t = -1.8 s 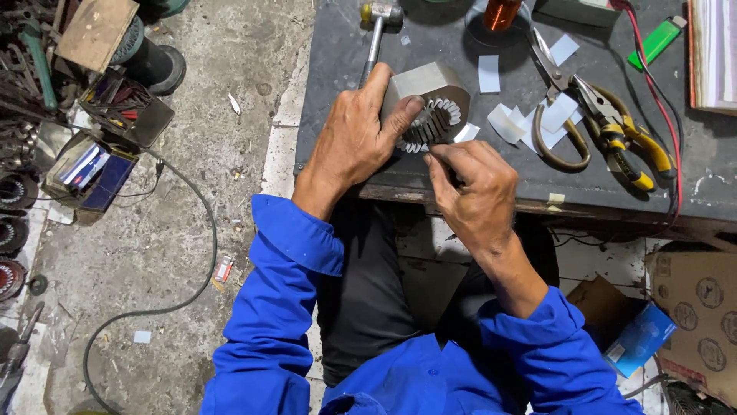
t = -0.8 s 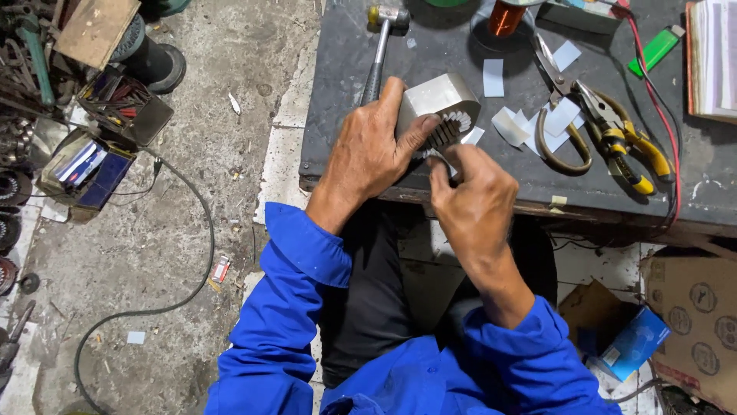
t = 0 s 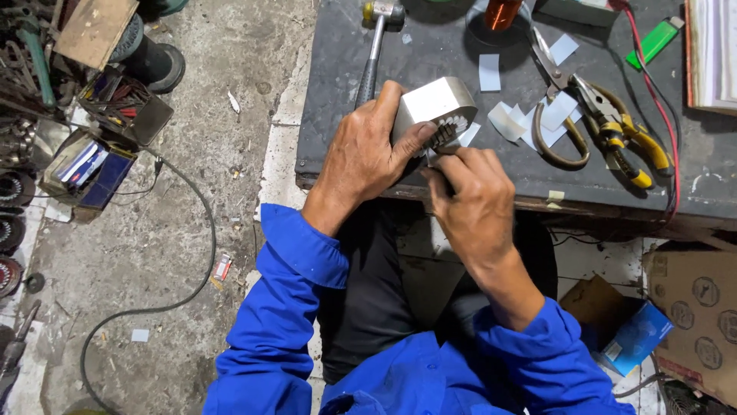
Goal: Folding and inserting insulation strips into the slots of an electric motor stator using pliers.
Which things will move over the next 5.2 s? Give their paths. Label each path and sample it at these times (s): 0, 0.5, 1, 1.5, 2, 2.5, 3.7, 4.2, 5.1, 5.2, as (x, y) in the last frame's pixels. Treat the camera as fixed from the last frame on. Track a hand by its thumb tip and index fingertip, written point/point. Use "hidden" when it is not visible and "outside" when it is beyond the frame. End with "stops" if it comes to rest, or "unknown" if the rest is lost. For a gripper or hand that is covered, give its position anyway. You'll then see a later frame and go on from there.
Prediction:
pale insulation strip: (504, 122) (504, 122) (504, 122) (504, 122) (521, 120) (448, 216) (454, 236) (452, 230) (449, 234) (448, 234)
left hand: (433, 130)/(407, 106) (436, 131)/(414, 106) (430, 132)/(418, 106) (432, 138)/(416, 100) (429, 121)/(426, 93) (455, 214)/(454, 203) (450, 228)/(453, 226) (447, 222)/(452, 218) (444, 214)/(448, 217) (446, 216)/(452, 218)
right hand: (428, 170)/(436, 171) (436, 155)/(445, 161) (437, 153)/(447, 162) (513, 124)/(532, 105) (530, 125)/(529, 125) (475, 232)/(456, 219) (462, 238)/(453, 229) (457, 225)/(450, 221) (455, 232)/(452, 227) (462, 228)/(457, 226)

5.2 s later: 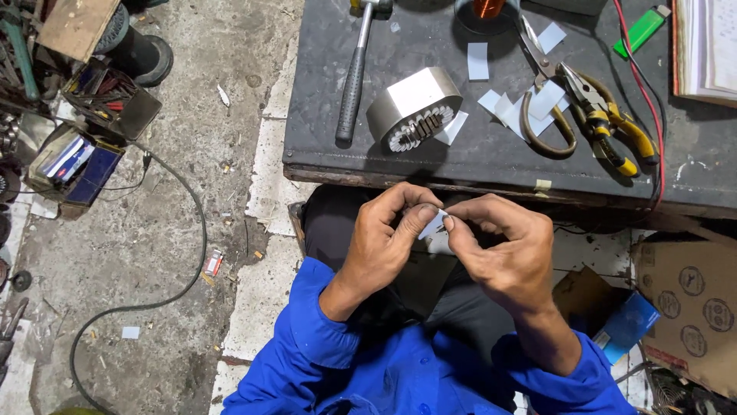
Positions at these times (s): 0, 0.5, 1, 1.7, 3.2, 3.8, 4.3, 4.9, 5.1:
pale insulation strip: (434, 222) (436, 224) (440, 234) (445, 238) (452, 222) (446, 223) (448, 215) (444, 221) (446, 222)
left hand: (431, 203)/(438, 205) (434, 208)/(437, 208) (441, 216)/(444, 218) (448, 248)/(443, 240) (444, 213)/(447, 211) (440, 214)/(441, 210) (441, 208)/(449, 204) stops
right hand: (449, 215)/(443, 214) (447, 224)/(439, 220) (451, 219)/(448, 225) (445, 238)/(443, 242) (463, 221)/(452, 216) (452, 227)/(443, 217) (452, 219)/(449, 215) stops

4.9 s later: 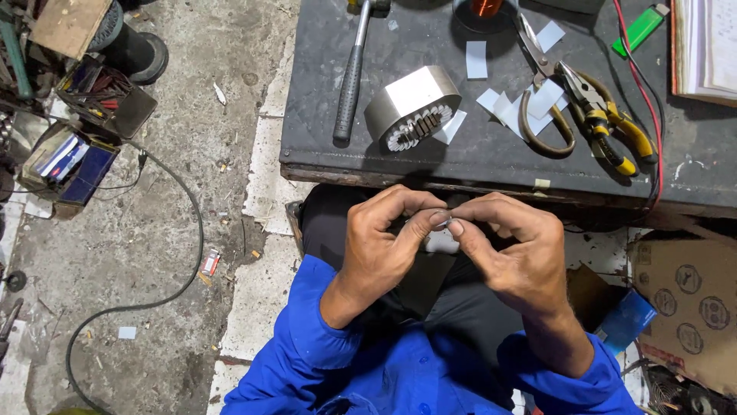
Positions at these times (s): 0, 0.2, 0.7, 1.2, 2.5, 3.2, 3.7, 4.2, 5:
yellow-handled long-nose pliers: (597, 112) (597, 112) (597, 112) (597, 112) (602, 116) (643, 110) (512, 215) (495, 222) (487, 237)
pale insulation strip: (444, 221) (446, 222) (453, 226) (449, 235) (397, 198) (390, 197) (404, 199) (408, 202) (410, 207)
left hand: (445, 209)/(445, 206) (446, 206)/(447, 207) (453, 217)/(453, 218) (444, 223)/(450, 222) (418, 203)/(418, 195) (409, 200)/(414, 211) (419, 203)/(426, 211) (428, 206)/(425, 205) (433, 213)/(430, 205)
right hand: (447, 221)/(444, 216) (450, 221)/(448, 214) (458, 218)/(453, 223) (457, 229)/(449, 228) (589, 136)/(633, 102) (628, 119)/(647, 99) (504, 219)/(497, 173) (527, 235)/(485, 181) (487, 227)/(469, 206)

